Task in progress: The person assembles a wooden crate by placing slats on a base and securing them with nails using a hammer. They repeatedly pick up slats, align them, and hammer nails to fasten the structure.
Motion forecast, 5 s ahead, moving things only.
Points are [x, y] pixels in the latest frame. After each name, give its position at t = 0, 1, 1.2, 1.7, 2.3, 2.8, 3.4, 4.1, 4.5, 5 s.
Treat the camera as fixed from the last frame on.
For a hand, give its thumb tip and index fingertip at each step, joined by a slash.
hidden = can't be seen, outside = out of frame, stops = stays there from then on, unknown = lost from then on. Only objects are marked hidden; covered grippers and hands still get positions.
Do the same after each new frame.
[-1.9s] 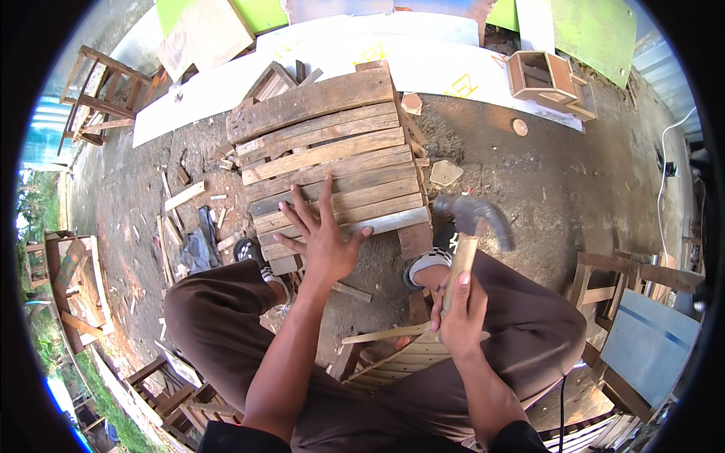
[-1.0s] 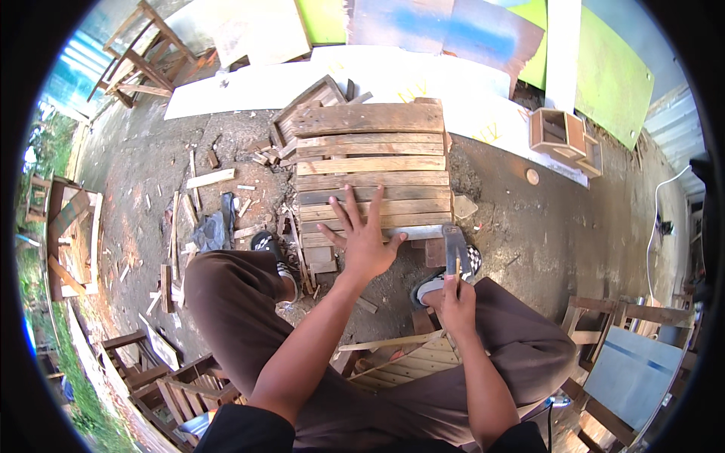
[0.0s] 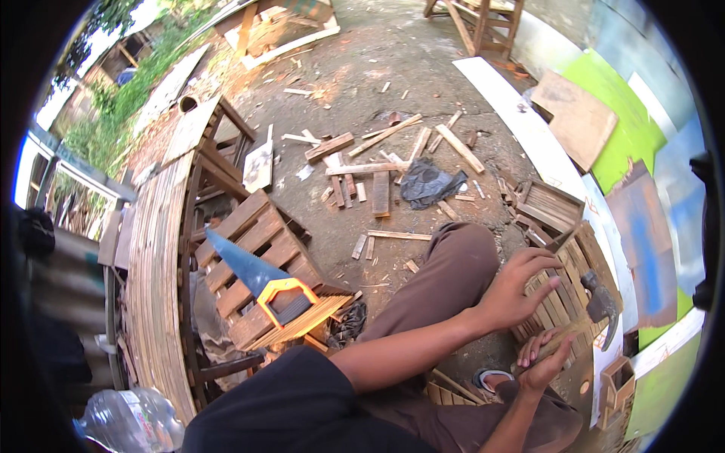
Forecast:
claw hammer with wooden handle: [582, 323] [564, 309] [569, 325] [580, 333] [584, 338] [599, 357] [586, 415] [593, 386] [590, 393] [589, 387]
left hand: [554, 281]/[556, 265] [455, 293]/[446, 292] [449, 326]/[443, 321] [453, 327]/[449, 320] [451, 321]/[450, 316] [450, 312]/[448, 309] [445, 315]/[442, 313] [442, 323]/[437, 316] [443, 309]/[439, 308] [441, 304]/[436, 302]
right hand: [574, 333]/[546, 340] [561, 319]/[536, 333] [566, 334]/[540, 346] [576, 344]/[554, 349] [579, 349]/[558, 353] [594, 365]/[572, 365] [580, 423]/[563, 418] [588, 400]/[573, 393] [585, 406]/[570, 399] [585, 400]/[569, 394]

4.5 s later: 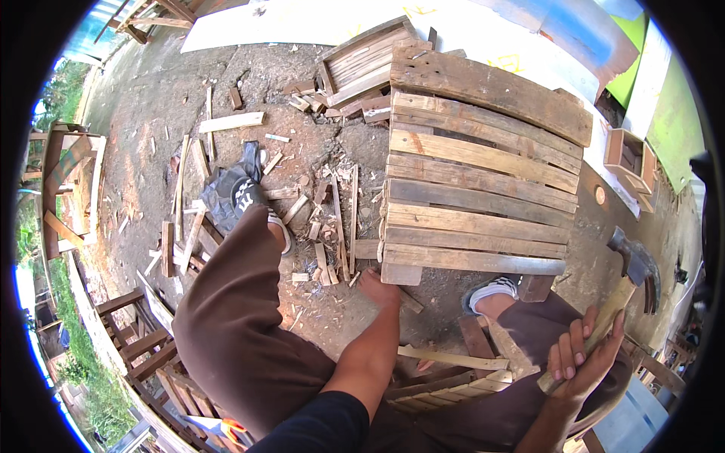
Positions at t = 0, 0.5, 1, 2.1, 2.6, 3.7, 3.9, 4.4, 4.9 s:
claw hammer with wooden handle: [622, 293] [616, 289] [612, 287] [625, 337] [620, 332] [615, 331] [614, 331] stops
left hand: [376, 266]/[374, 266] [370, 262]/[366, 263] [371, 265]/[366, 266] [405, 289]/[403, 280] [535, 244]/[543, 239] [535, 249]/[541, 245] stops
right hand: [623, 313]/[591, 330] [619, 309]/[586, 329] [616, 306]/[584, 326] [624, 342]/[600, 354] [620, 334]/[599, 348] [617, 336]/[596, 351] [616, 336]/[595, 351] [615, 335]/[594, 351] [609, 335]/[585, 354]

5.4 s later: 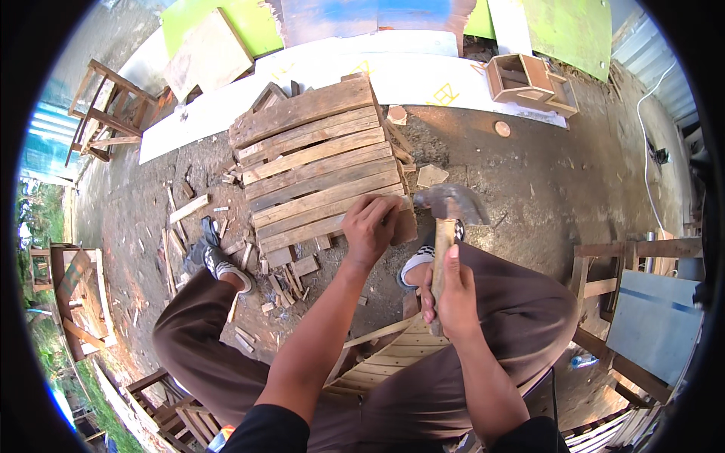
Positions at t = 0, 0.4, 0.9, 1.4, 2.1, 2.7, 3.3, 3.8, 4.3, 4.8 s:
claw hammer with wooden handle: [445, 232] [427, 227] [422, 225] [425, 226] [439, 222] [429, 226] [430, 226] [461, 281] [472, 313] [545, 273]
left hand: [395, 205]/[395, 202] [399, 206]/[391, 201] [399, 206]/[391, 202] [401, 206]/[393, 203] [401, 206]/[398, 198] [398, 208]/[399, 201] [399, 209]/[392, 197] [395, 202]/[394, 195] [395, 196]/[397, 189] [389, 224]/[396, 191]
right hand: [457, 244]/[428, 283] [432, 239]/[421, 277] [423, 238]/[420, 272] [424, 240]/[419, 269] [443, 234]/[431, 277] [432, 241]/[422, 277] [430, 237]/[421, 267] [461, 297]/[429, 322] [472, 330]/[439, 347] [507, 294]/[493, 273]

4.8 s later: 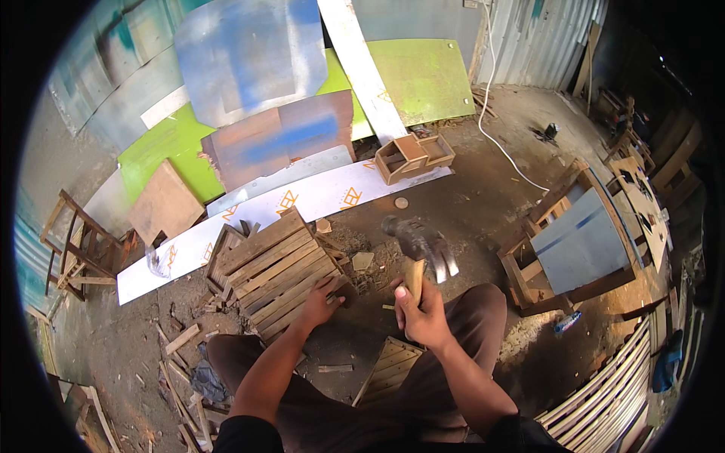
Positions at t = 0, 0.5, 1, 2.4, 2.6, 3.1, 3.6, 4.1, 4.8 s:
claw hammer with wooden handle: [416, 267] [377, 276] [378, 284] [363, 282] [360, 289] [357, 278] [365, 268] [364, 277] [365, 274]
left hand: [341, 299]/[337, 276] [347, 325]/[339, 289] [352, 328]/[337, 295] [346, 326]/[338, 294] stops
right hand: [396, 285]/[391, 283] [362, 276]/[364, 263] [364, 290]/[366, 278] [356, 291]/[350, 268] [359, 295]/[347, 271] [349, 283]/[345, 266] [348, 273]/[355, 266] [349, 282]/[351, 272] [352, 278]/[352, 266]

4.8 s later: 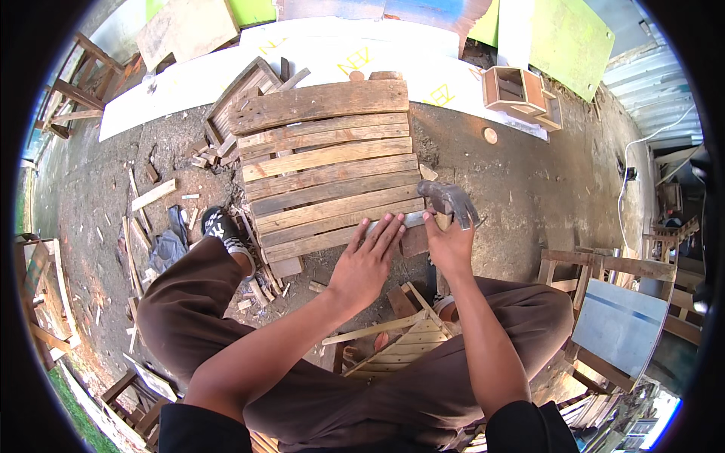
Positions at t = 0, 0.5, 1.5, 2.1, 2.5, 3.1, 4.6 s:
claw hammer with wooden handle: [445, 217] [465, 227] [474, 237] [485, 241] [486, 242] [479, 240] [475, 239]
left hand: [385, 265]/[399, 226] [383, 265]/[399, 227] [387, 265]/[397, 225] [404, 236]/[419, 222] [415, 244]/[419, 233] [414, 218]/[421, 205] [406, 213]/[409, 208]
right hand: [426, 213]/[433, 196] [449, 220]/[447, 211] [477, 216]/[468, 227] [499, 220]/[486, 221] [500, 223]/[486, 223] [489, 221]/[476, 226] [481, 222]/[470, 233]

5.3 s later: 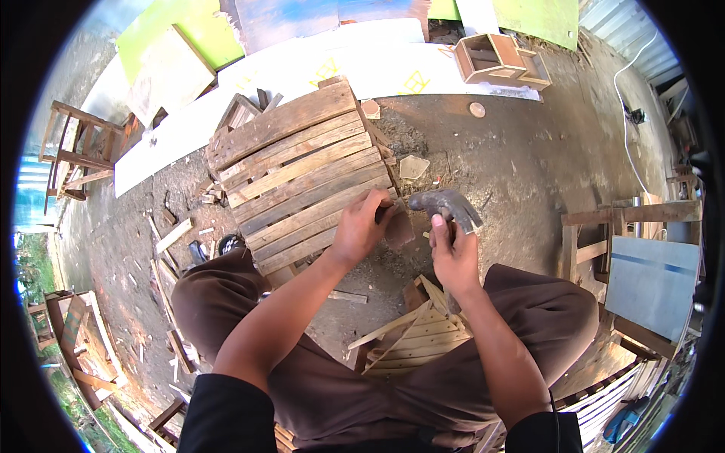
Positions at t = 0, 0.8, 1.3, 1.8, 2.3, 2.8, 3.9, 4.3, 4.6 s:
claw hammer with wooden handle: [449, 224] [431, 222] [451, 212] [444, 215] [439, 219] [458, 218] [429, 220] [431, 218] [426, 212]
left hand: [392, 209]/[386, 200] [393, 212]/[387, 202] [384, 227]/[387, 207] [387, 279]/[379, 228] [394, 284]/[391, 234] [394, 280]/[393, 238] [388, 283]/[380, 250] stops
right hand: [434, 215]/[432, 213] [416, 219]/[420, 208] [439, 204]/[437, 210] [430, 210]/[430, 221] [423, 215]/[427, 210] [449, 206]/[445, 219] [412, 222]/[416, 207] [414, 218]/[419, 203] [413, 217]/[419, 191]

